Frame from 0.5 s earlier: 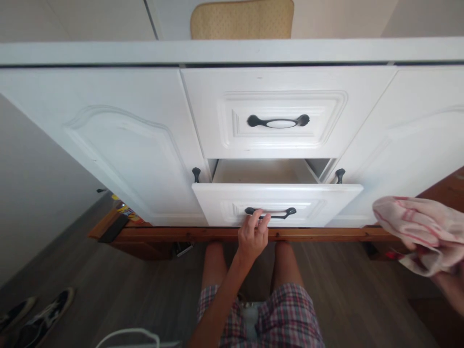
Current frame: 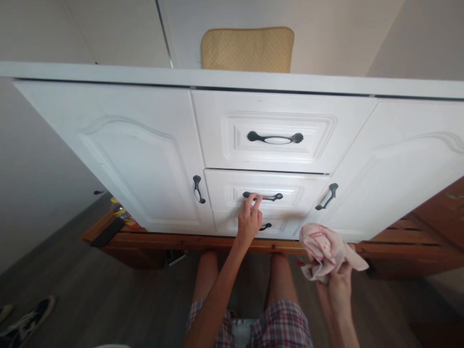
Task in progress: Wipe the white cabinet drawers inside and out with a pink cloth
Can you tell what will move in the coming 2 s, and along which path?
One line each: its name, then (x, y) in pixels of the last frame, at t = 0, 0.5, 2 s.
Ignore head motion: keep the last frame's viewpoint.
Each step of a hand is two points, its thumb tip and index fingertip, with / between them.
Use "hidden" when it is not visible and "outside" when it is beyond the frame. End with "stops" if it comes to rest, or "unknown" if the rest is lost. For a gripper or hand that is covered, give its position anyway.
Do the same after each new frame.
pink patterned cloth: (328, 251) (347, 243) (283, 207)
left hand: (255, 209)/(262, 197) (226, 248)/(228, 231) (213, 281)/(204, 265)
right hand: (323, 255)/(338, 243) (339, 246)/(349, 241) (275, 225)/(269, 205)

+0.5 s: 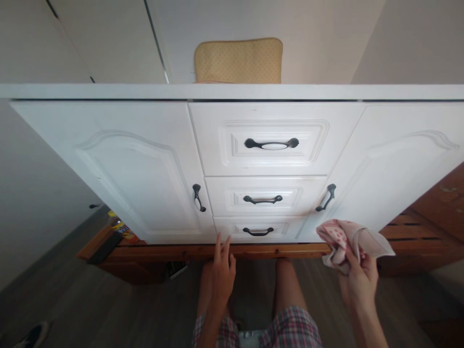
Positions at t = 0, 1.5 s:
pink patterned cloth: (349, 244) (284, 211)
left hand: (229, 256)/(229, 239) (216, 293)/(206, 276)
right hand: (342, 247)/(351, 242) (276, 230)/(269, 210)

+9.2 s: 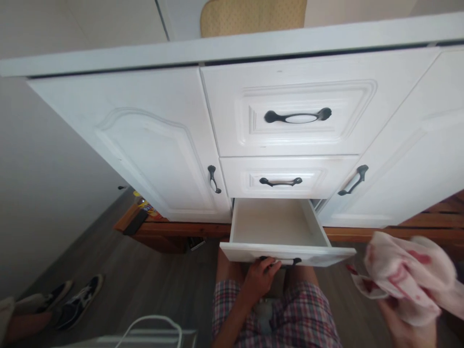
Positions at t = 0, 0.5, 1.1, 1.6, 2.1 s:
pink patterned cloth: hidden hidden (321, 232) (266, 205) (262, 224)
white drawer with black handle: (280, 253) (280, 216) (272, 217) (277, 213) (277, 213)
left hand: (269, 273)/(280, 265) (266, 232)/(273, 218) (262, 231)/(270, 216) (224, 272)/(228, 262) (223, 272)/(228, 262)

